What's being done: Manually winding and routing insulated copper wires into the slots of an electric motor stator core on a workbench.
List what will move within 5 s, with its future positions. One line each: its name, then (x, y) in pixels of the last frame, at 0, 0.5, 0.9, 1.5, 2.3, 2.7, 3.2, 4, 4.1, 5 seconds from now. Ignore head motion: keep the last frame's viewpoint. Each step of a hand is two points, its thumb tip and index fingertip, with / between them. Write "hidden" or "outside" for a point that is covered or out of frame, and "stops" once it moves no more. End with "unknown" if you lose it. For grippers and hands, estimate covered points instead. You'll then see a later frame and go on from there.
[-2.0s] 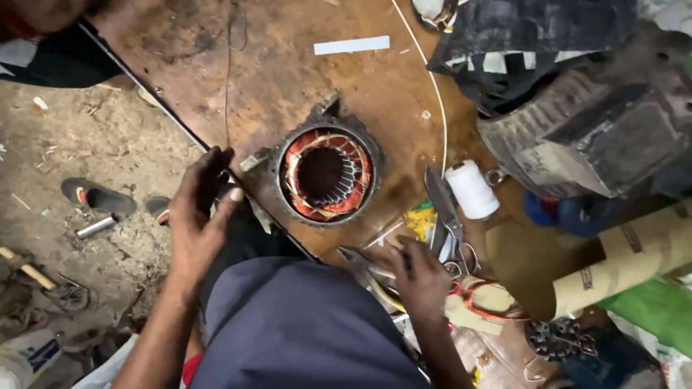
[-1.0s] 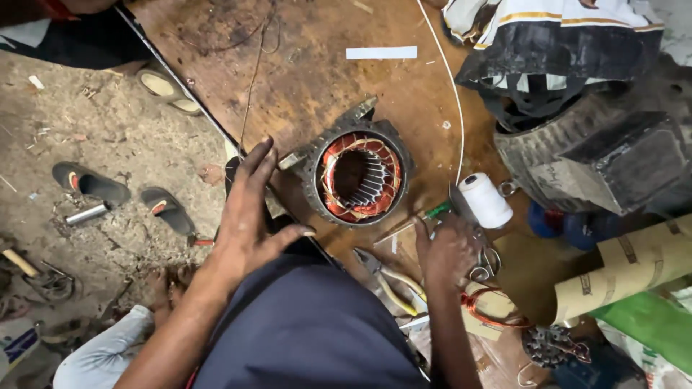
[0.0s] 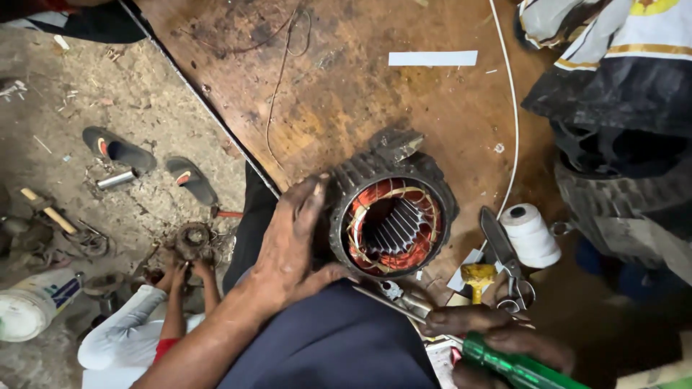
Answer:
green-handled screwdriver: (471, 346) (470, 327) (445, 324) (400, 326) (409, 331) (345, 352) (484, 375) (395, 343) (360, 368) (431, 346)
left hand: (350, 275)/(320, 187) (352, 269)/(324, 189) (355, 271)/(325, 186) (357, 280)/(334, 180) (357, 276)/(345, 181) (356, 275)/(348, 181) (352, 273)/(349, 180) stops
right hand: (463, 370)/(499, 340) (443, 332)/(440, 306) (463, 315)/(430, 286) (389, 313)/(420, 297) (386, 314)/(408, 305) (366, 320)/(356, 301) (487, 371)/(479, 333) (389, 310)/(404, 303) (373, 325)/(368, 317) (430, 327)/(436, 317)

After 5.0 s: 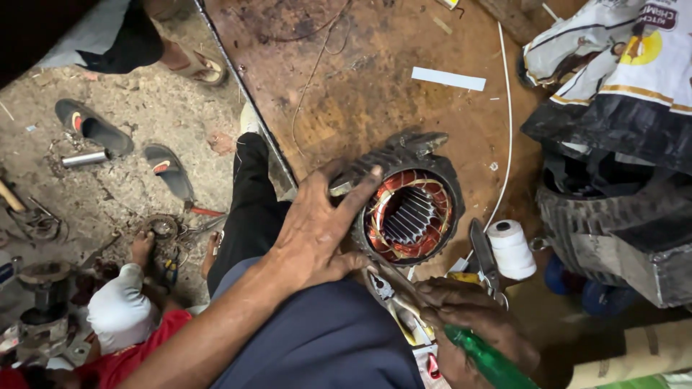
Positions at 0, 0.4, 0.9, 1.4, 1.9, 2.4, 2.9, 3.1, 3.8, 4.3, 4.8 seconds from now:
green-handled screwdriver: (456, 334) (444, 325) (376, 358) (462, 326) (430, 318) (440, 323) (408, 331) (383, 356) (440, 317) (466, 290) (484, 309)
left hand: (364, 266)/(377, 171) (366, 266)/(376, 169) (365, 268)/(376, 172) (364, 267)/(376, 169) (367, 270)/(371, 169) (362, 265)/(373, 169) (359, 268)/(371, 173) (362, 270)/(373, 175) (361, 267)/(374, 173) (361, 266)/(368, 167) (391, 238)/(369, 156)
right hand: (438, 322)/(445, 313) (433, 312)/(434, 301) (383, 337)/(380, 320) (434, 311)/(458, 299) (415, 301)/(425, 296) (418, 336)/(404, 319) (399, 309)/(405, 293) (380, 329)/(389, 328) (416, 336)/(413, 304) (438, 276)/(450, 269) (486, 298)/(462, 298)

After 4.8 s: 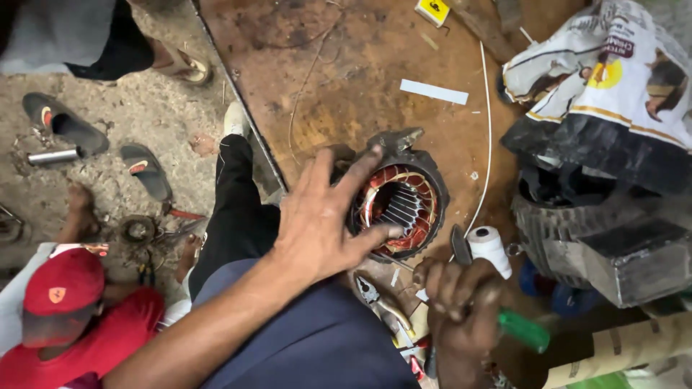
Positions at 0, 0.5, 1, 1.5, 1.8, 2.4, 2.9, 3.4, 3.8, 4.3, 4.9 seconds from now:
green-handled screwdriver: (476, 308) (475, 292) (449, 332) (407, 332) (420, 318) (484, 335) (504, 343) (496, 332) (479, 312) (440, 306) (460, 295)
motor stator with copper windings: (394, 204) (399, 211) (401, 211) (399, 211) (395, 213) (402, 210) (413, 211) (413, 208) (411, 207) (398, 209) (398, 211)
left hand: (389, 237)/(373, 157) (372, 215)/(376, 160) (386, 221)/(378, 167) (382, 221)/(381, 165) (371, 211)/(382, 166) (353, 213)/(380, 167) (371, 222)/(387, 166) (371, 236)/(391, 168) (372, 235)/(392, 167) (367, 279)/(390, 231) (366, 260)/(378, 259)
right hand: (479, 297)/(454, 297) (502, 261)/(469, 288) (454, 319)/(433, 325) (379, 358)/(388, 337) (419, 284)/(404, 285) (505, 382)/(487, 363) (455, 325)/(478, 316) (449, 311)/(476, 304) (436, 291)/(459, 284) (409, 287)/(425, 278) (426, 286)/(438, 277)

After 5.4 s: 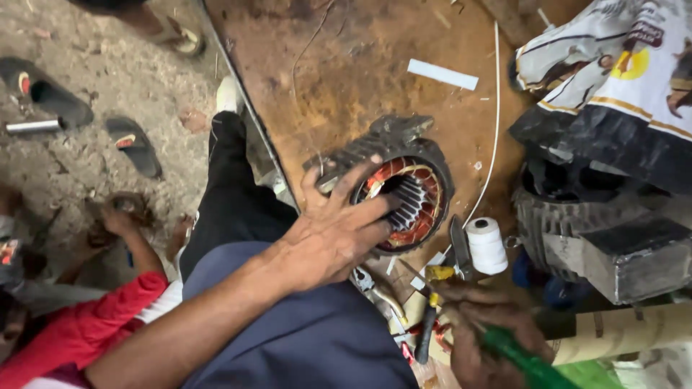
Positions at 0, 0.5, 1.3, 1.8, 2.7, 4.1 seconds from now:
green-handled screwdriver: (489, 335) (473, 314) (436, 343) (481, 292) (473, 243) (463, 332)
motor stator with copper windings: (397, 197) (401, 199) (402, 197) (399, 196) (402, 189) (413, 199)
left hand: (363, 248)/(379, 238) (367, 251)/(390, 239) (367, 249)/(390, 239) (365, 250)/(388, 237) (368, 243)/(385, 237) (368, 260)/(413, 191)
right hand: (442, 308)/(461, 306) (441, 294)/(454, 291) (413, 297)/(428, 300) (442, 278)/(458, 272) (431, 244)/(443, 238) (418, 295)/(443, 296)

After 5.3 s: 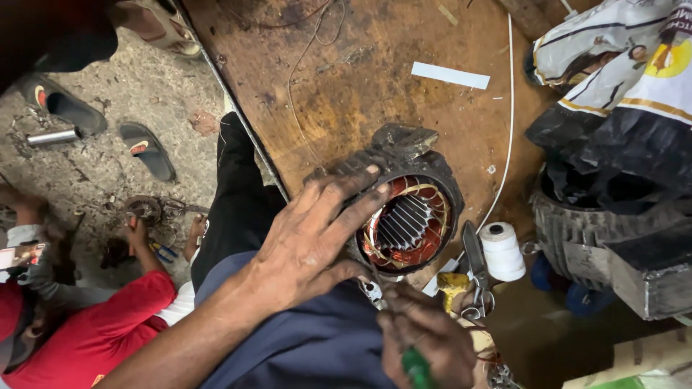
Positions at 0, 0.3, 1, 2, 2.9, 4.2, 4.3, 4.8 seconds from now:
green-handled screwdriver: (412, 359) (447, 332) (460, 371) (537, 271) (617, 300) (521, 276) (523, 266) (522, 261)
motor stator with copper windings: (403, 216) (402, 216) (405, 215) (447, 207) (443, 209) (444, 205) stops
left hand: (359, 282)/(384, 188) (355, 279)/(380, 189) (357, 275)/(381, 182) (417, 199)/(434, 148) (418, 196)/(435, 152) (417, 191)/(436, 145) stops
right hand: (383, 312)/(403, 312) (402, 300)/(425, 298) (426, 334)/(444, 331) (497, 227)/(531, 236) (570, 254)/(592, 263) (493, 236)/(516, 243) (494, 233)/(518, 238) (494, 237)/(510, 230)

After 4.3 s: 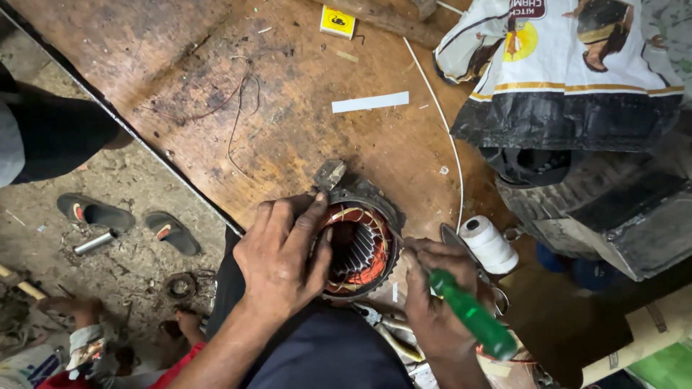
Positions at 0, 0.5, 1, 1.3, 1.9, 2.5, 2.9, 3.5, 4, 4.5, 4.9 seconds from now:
green-handled screwdriver: (440, 281) (435, 277) (462, 229) (449, 257) (451, 282) (505, 354) (453, 343) (456, 339) (440, 277) (438, 255) (405, 274)
motor stator with copper windings: (348, 242) (345, 243) (345, 239) (342, 240) (340, 249) (342, 256) (350, 257) (345, 256) (340, 252) (332, 249) (320, 249)
left hand: (325, 235)/(322, 194) (323, 237)/(322, 194) (323, 235)/(320, 193) (321, 234)/(318, 194) (321, 240)/(317, 203) (321, 239)/(319, 207) (321, 241)/(320, 209) (319, 242)/(316, 208) (318, 241)/(312, 203) (316, 242)/(314, 209) (306, 241)/(291, 208)
right hand: (410, 255)/(430, 255) (405, 260)/(420, 249) (421, 226)/(435, 225) (413, 244)/(425, 237) (413, 261)/(428, 258) (462, 303)/(488, 309) (417, 300)/(441, 311) (425, 301)/(450, 304) (409, 252)/(423, 252) (408, 241)/(423, 233) (383, 261)/(383, 252)

